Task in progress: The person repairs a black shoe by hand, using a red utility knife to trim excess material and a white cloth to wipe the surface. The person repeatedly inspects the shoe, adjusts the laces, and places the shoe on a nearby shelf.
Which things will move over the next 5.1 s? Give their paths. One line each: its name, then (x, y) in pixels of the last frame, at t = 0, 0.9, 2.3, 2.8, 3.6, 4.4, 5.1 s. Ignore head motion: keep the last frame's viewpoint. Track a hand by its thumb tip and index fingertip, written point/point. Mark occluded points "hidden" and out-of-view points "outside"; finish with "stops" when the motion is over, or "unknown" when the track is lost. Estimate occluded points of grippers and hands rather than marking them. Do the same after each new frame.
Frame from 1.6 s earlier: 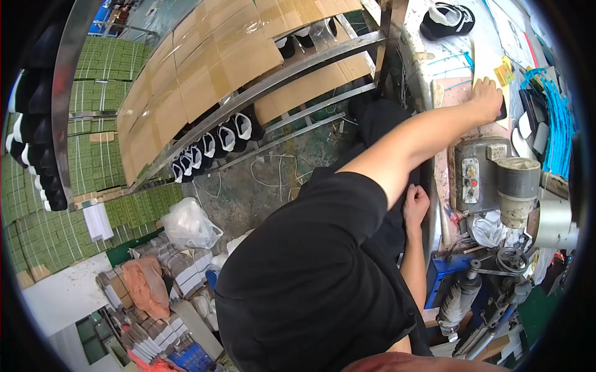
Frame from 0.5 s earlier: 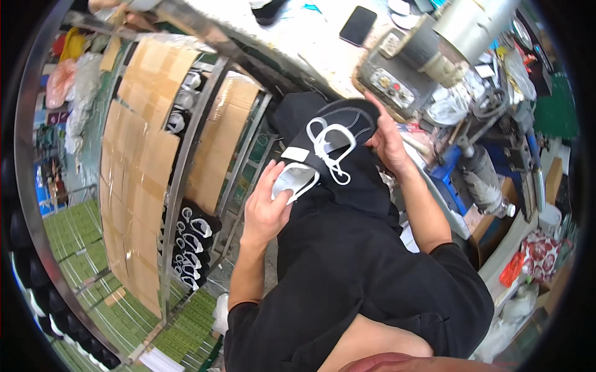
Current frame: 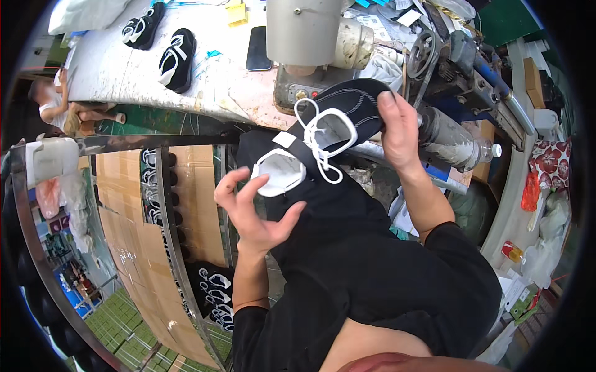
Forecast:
black shoe with white trim and laces: (321, 135) (317, 97) (328, 114) (335, 113) (354, 109) (337, 113) (268, 133)
left hand: (295, 198)/(260, 175) (278, 112)/(270, 90) (236, 150)/(244, 110) (241, 137)/(251, 101) (288, 139)/(280, 94) (258, 110)/(264, 98) (178, 171)/(194, 144)
right hand: (382, 94)/(359, 90) (375, 57)/(354, 62) (417, 115)/(402, 84) (434, 128)/(419, 95) (456, 120)/(430, 98) (442, 118)/(398, 125) (363, 86)/(334, 101)

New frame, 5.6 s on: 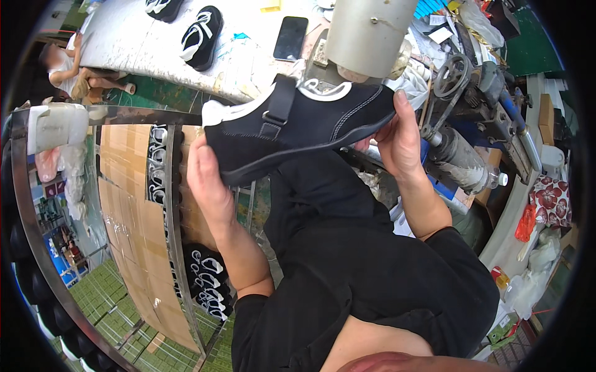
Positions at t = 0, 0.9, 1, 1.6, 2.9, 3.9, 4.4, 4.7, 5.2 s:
black shoe with white trim and laces: (296, 126) (301, 140) (301, 139) (304, 144) (274, 195) (245, 150) hidden hidden hidden
black shoe with white trim and laces: (210, 264) (210, 264) (210, 264) (210, 264) (210, 264) (210, 264) (210, 264) (210, 264) (226, 202)
left hand: (196, 150)/(215, 128) (222, 218)/(232, 172) (222, 219)/(231, 172) (268, 208)/(231, 165) (288, 217)/(267, 195) (222, 193)/(231, 175) (225, 57)/(217, 51) (220, 245)/(210, 262) (248, 232)/(241, 233)
right hand: (397, 95)/(359, 107) (385, 84)/(352, 63) (385, 82)/(352, 60) (355, 120)/(364, 84) (289, 212)/(285, 215) (347, 164)/(340, 170) (345, 161)/(342, 166) (337, 164)/(339, 172) (307, 172)/(303, 165)

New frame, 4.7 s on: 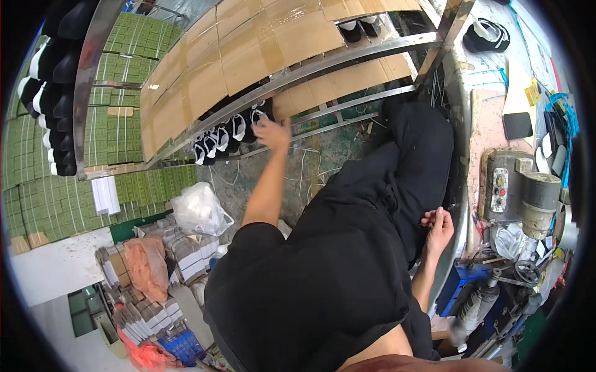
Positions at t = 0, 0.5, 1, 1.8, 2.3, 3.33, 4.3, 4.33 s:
black shoe with white trim and laces: (262, 115) (371, 115) (492, 215) (524, 222) (540, 228) (525, 206) (526, 263) (526, 263)
left hand: (286, 119)/(261, 118) (340, 148)/(336, 142) (440, 198)/(448, 151) (501, 182)/(503, 153) (525, 178)/(524, 152) (514, 124)/(512, 113) (515, 177)/(519, 176) (514, 179)/(519, 177)
right hand: (441, 207)/(433, 211) (434, 186)/(434, 177) (490, 232)/(500, 216) (523, 239)/(520, 216) (540, 247)/(539, 222) (519, 247)/(512, 219) (489, 315)/(506, 293) (488, 316)/(506, 295)

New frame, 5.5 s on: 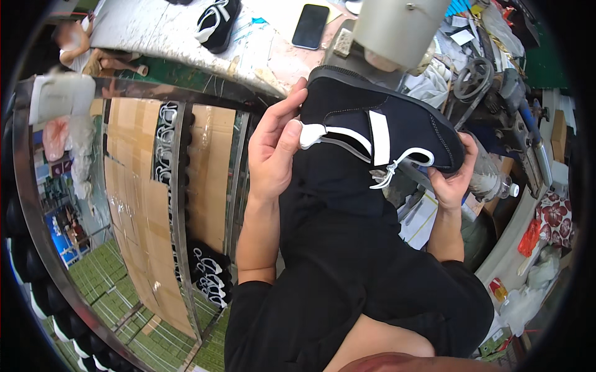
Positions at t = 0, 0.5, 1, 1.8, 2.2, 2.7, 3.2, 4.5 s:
black shoe with white trim and laces: (377, 126) (324, 179) (317, 181) (324, 179) (325, 178) (325, 177) (327, 171) (374, 170)
left hand: (297, 122)/(299, 89) (287, 166)/(285, 149) (288, 179)/(293, 173) (301, 167)/(307, 157) (291, 157)/(300, 158) (300, 162)/(310, 152) (312, 155)/(310, 149) (293, 135)/(295, 126)
right hand: (430, 168)/(458, 133) (361, 183)/(353, 136) (307, 151)/(301, 129) (318, 153)/(315, 125) (318, 156)/(317, 126) (323, 154)/(326, 123) (332, 153)/(350, 121) (393, 101)/(378, 87)

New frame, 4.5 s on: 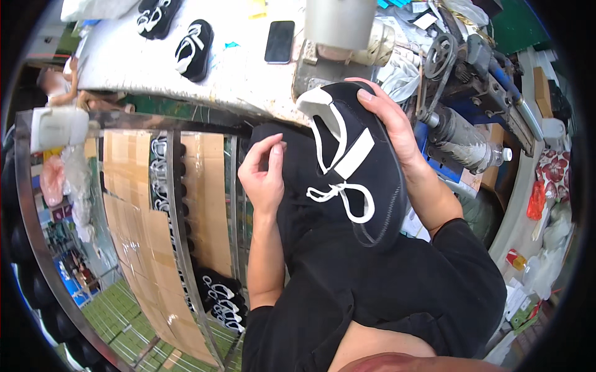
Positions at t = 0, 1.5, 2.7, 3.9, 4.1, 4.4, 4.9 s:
black shoe with white trim and laces: (359, 163) (322, 200) (313, 197) (336, 184) (329, 183) (319, 181) (316, 178)
left hand: (277, 145)/(278, 137) (282, 191)/(283, 188) (276, 191)/(273, 186) (292, 195)/(286, 191) (286, 204)/(281, 204) (287, 210)/(276, 216) (286, 210)/(276, 215)
right hand: (362, 92)/(347, 83) (300, 165)/(294, 151) (321, 187)/(316, 168) (380, 178)/(374, 148) (380, 181)/(372, 148) (380, 179)/(369, 145) (378, 175)/(368, 142)

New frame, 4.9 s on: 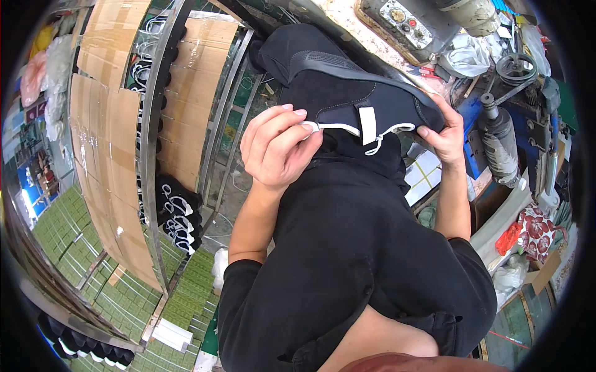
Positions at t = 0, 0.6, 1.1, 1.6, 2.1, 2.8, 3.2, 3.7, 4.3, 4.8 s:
black shoe with white trim and laces: (361, 100) (358, 127) (348, 130) (349, 127) (337, 139) (339, 164) (339, 162) (341, 165) (337, 162) (334, 140)
left hand: (314, 123)/(306, 124) (305, 98)/(305, 86) (307, 73)/(303, 73) (309, 66)/(300, 72) (322, 127)/(309, 107) (340, 227)/(325, 204) (341, 224)/(326, 203) (343, 220)/(329, 206) (340, 215)/(327, 199) (322, 220)/(304, 161)
right hand: (418, 131)/(422, 93) (413, 114)/(391, 111) (323, 97)/(322, 90) (323, 91)/(321, 91) (333, 127)/(337, 118) (348, 194)/(346, 185) (352, 194)/(346, 185) (350, 198)/(348, 189) (343, 192)/(345, 184) (405, 131)/(411, 85)

